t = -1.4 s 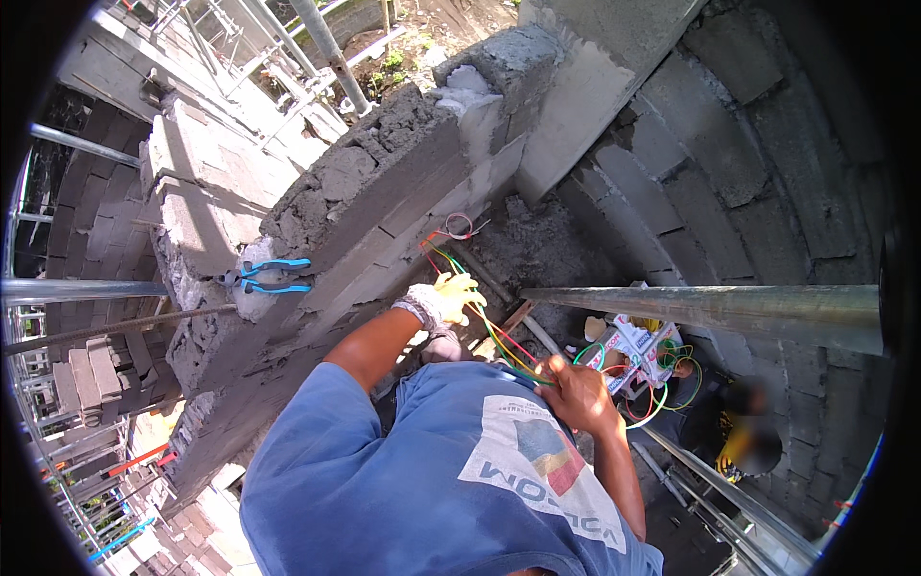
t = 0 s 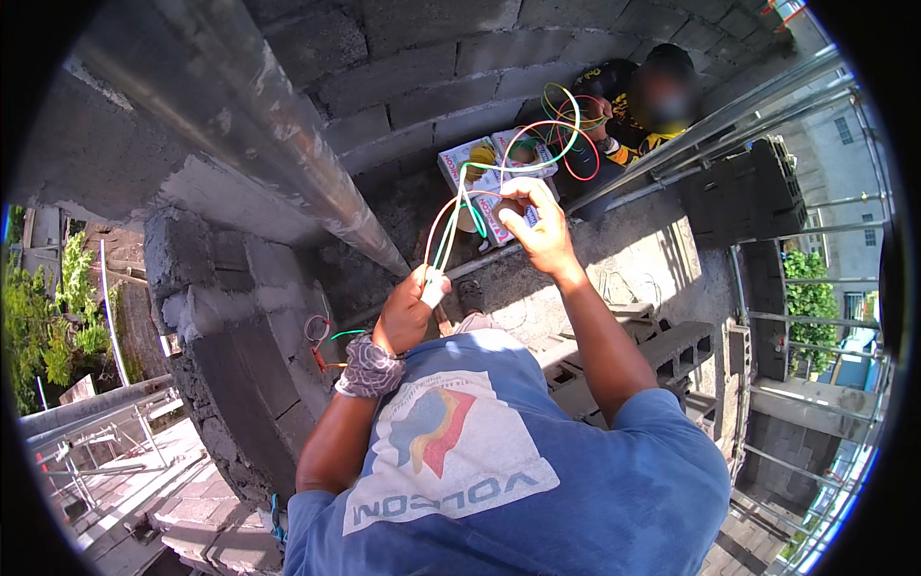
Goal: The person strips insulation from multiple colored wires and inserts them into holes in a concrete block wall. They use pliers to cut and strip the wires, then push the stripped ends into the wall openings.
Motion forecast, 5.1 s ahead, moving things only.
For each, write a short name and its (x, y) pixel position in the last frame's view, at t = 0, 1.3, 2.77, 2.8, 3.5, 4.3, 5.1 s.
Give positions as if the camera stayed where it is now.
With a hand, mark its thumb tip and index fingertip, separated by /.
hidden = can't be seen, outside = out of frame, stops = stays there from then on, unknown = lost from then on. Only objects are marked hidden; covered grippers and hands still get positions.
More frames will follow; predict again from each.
bundle of red, yellow and green wires: (460, 202) (491, 214) (484, 244) (476, 245) (458, 264) (476, 266) (454, 252)
left hand: (446, 281)/(444, 287) (458, 264)/(457, 261) (437, 310)/(442, 314) (435, 311)/(438, 314) (414, 323)/(412, 319) (419, 327)/(419, 325) (418, 313)/(417, 308)
right hand: (501, 224)/(502, 200) (476, 263)/(481, 259) (503, 205)/(502, 200) (507, 198)/(506, 195) (495, 246)/(495, 242) (514, 244)/(515, 242) (502, 214)/(498, 207)

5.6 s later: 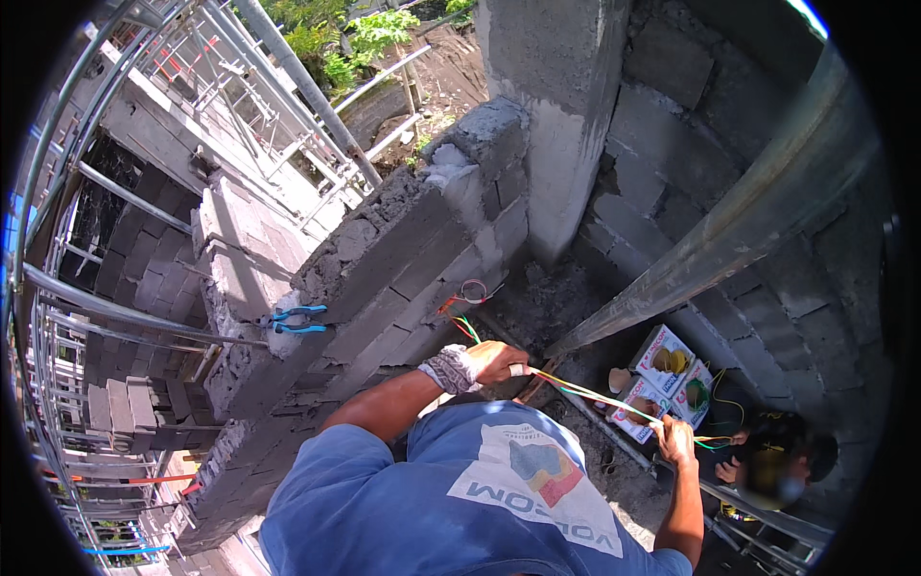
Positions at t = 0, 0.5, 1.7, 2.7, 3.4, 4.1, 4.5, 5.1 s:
bundle of red, yellow and green wires: (590, 395) (550, 390) (475, 322) (588, 410) (600, 434) (601, 424) (601, 425) (598, 411)
left hand: (521, 369)/(517, 367) (485, 332)/(466, 327) (370, 293)/(365, 296) (526, 363)/(508, 351) (552, 403)/(542, 390) (549, 397)/(546, 385) (537, 385)/(538, 381) (537, 387)/(534, 372)
right hand: (651, 425)/(665, 430) (610, 442)/(634, 441) (555, 393)/(578, 396) (686, 423)/(715, 440) (699, 426)/(731, 444) (705, 418)/(728, 443) (696, 418)/(720, 442) (714, 422)/(734, 449)

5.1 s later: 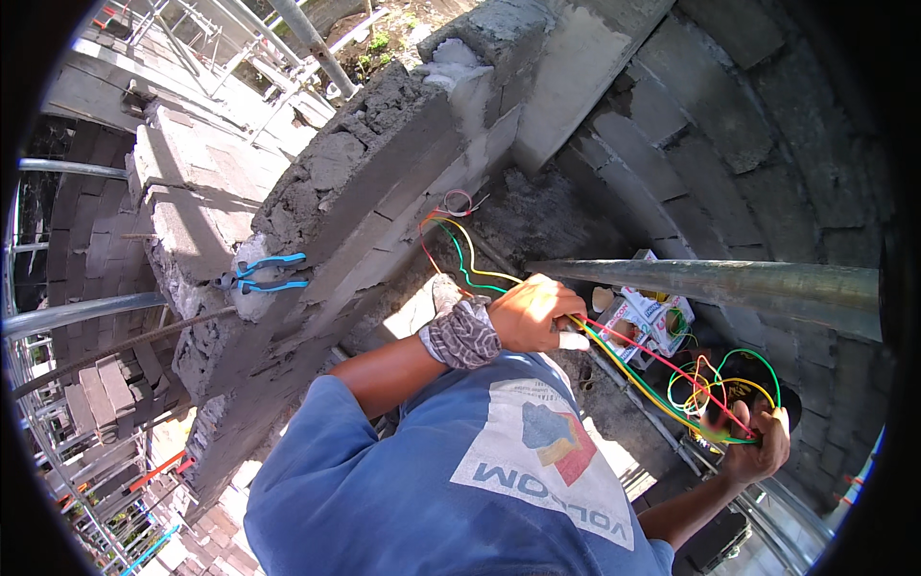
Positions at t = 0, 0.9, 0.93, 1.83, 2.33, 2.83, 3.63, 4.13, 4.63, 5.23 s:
bundle of red, yellow and green wires: (640, 377) (581, 358) (581, 358) (573, 371) (543, 297) (439, 239) (557, 319) (514, 294) (512, 291) (505, 281)
left hand: (570, 342)/(565, 323) (458, 252)/(445, 252) (458, 250)/(444, 250) (447, 218)/(449, 223) (441, 252)/(448, 254) (477, 291)/(482, 292) (550, 309)/(556, 305) (561, 321)/(566, 314) (553, 305)/(558, 296) (569, 322)/(573, 313)
right hand: (744, 404)/(756, 431) (699, 469)/(715, 463) (690, 469)/(705, 462) (641, 432)/(656, 405) (530, 334)/(527, 329) (428, 242)/(432, 231) (448, 235)/(450, 232) (456, 237)/(457, 235) (455, 240)/(457, 239) (453, 240)/(450, 234)

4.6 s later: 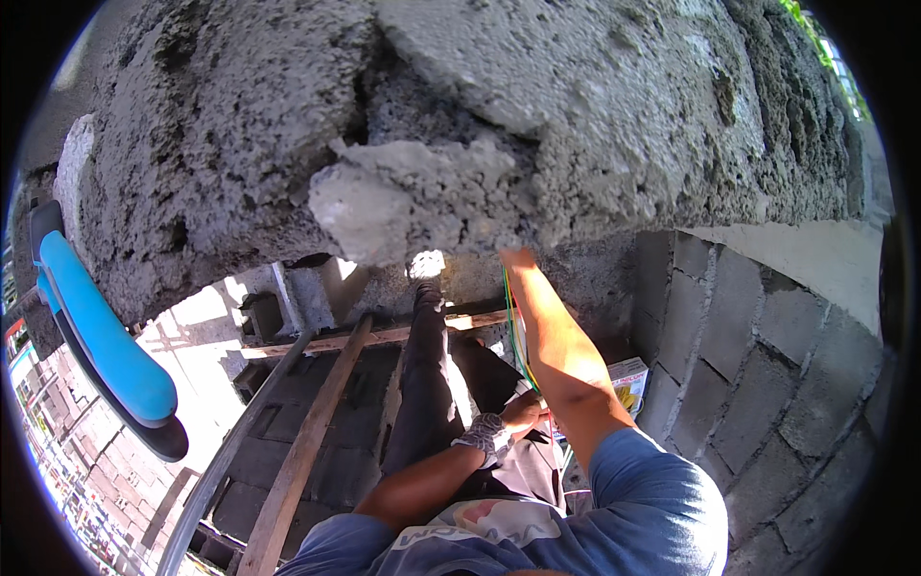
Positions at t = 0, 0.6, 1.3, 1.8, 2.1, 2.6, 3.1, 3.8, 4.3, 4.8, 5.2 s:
bundle of red, yellow and green wires: (518, 346) (520, 331) (509, 334) (498, 332) (494, 316) (508, 327) (524, 320) (536, 321) (517, 312) (520, 326) (533, 339)
left hand: (550, 399)/(560, 388) (551, 425)/(558, 413) (551, 445)/(561, 417) (481, 306)/(490, 298) (506, 316)/(516, 317) (511, 350)/(523, 356) (521, 354)/(530, 364) (526, 356)/(533, 368) (514, 352)/(527, 356) (542, 365)/(549, 372) (551, 383)/(557, 389)
right hand: (497, 227)/(497, 224) (497, 229)/(496, 215) (499, 239)/(496, 225) (499, 243)/(496, 236) (485, 258)/(487, 241) (494, 252)/(495, 230) (505, 240)/(506, 223) (511, 237)/(516, 225) (490, 207)/(490, 193) (494, 224)/(493, 224) (499, 224)/(500, 229)

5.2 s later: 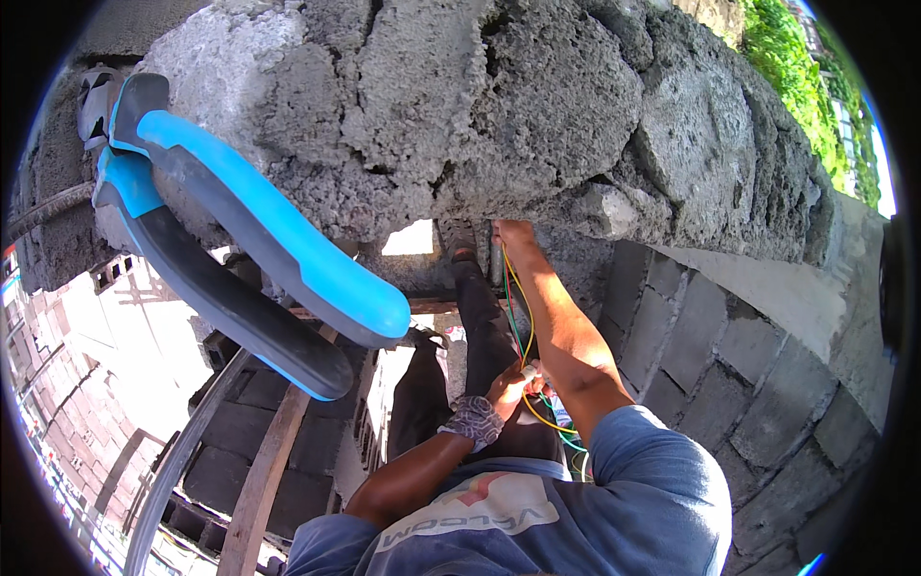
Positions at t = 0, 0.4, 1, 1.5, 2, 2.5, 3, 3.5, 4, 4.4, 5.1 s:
bundle of red, yellow and green wires: (520, 328) (521, 334) (512, 324) (517, 317) (529, 318) (531, 314) (525, 313) (512, 317) (520, 321) (504, 308) (507, 286)
left hand: (536, 369)/(541, 375) (533, 371)/(540, 378) (526, 374)/(537, 368) (530, 363)/(538, 353) (540, 364)/(548, 348) (549, 365)/(551, 339) (547, 363)/(550, 334) (538, 366)/(542, 343) (533, 368)/(539, 342) (524, 357)/(529, 332) (529, 347)/(533, 324)
right hand: (498, 220)/(499, 225) (496, 220)/(496, 221) (492, 225)/(493, 223) (502, 215)/(501, 218) (515, 235)/(517, 237) (502, 219)/(510, 217) (495, 210)/(499, 198) (498, 217)/(499, 209) (507, 217)/(511, 222) (488, 228)/(489, 221) (495, 205)/(493, 204)

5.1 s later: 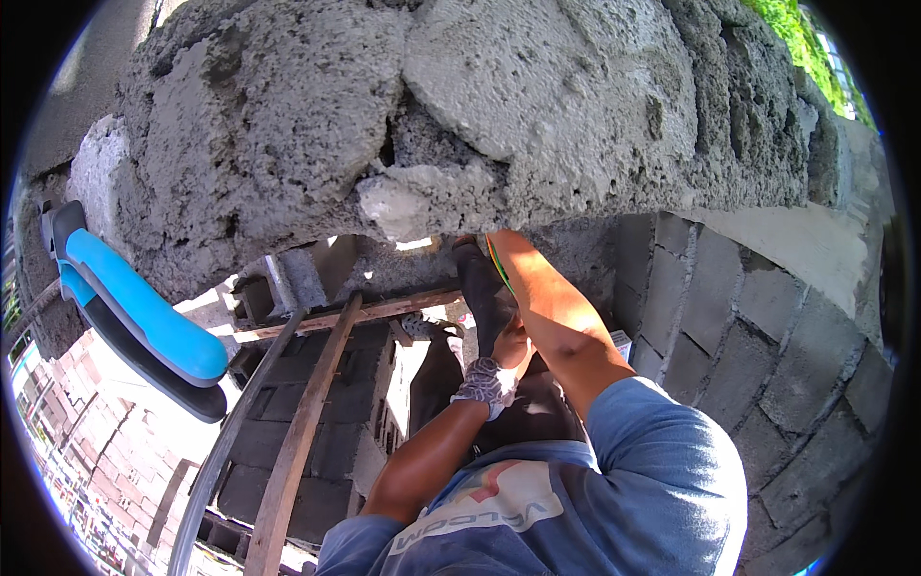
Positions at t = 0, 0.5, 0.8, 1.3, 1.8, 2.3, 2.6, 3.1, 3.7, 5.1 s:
bundle of red, yellow and green wires: (499, 269) (517, 323) (512, 316) (517, 281) (532, 308) (546, 335) (514, 335) (516, 317) (534, 314) (519, 287)
blue and black pliers: (127, 310) (127, 310) (127, 310) (117, 322) (93, 296) stops
left hand: (530, 330)/(532, 305) (528, 343)/(529, 326) (410, 310)/(422, 281) (141, 412)/(198, 397) (259, 372)/(306, 346) (502, 266)/(502, 256) (497, 272)/(509, 267) (514, 362)/(522, 366) (539, 367)/(552, 357) (522, 348)/(538, 327)
right hand: (476, 188)/(475, 187) (481, 195)/(480, 193) (484, 194)/(483, 192) (491, 207)/(491, 205) (484, 193)/(484, 190) (507, 216)/(506, 213) (503, 204)/(503, 201) (483, 205)/(484, 194) (499, 197)/(493, 180) (479, 200)/(477, 175)

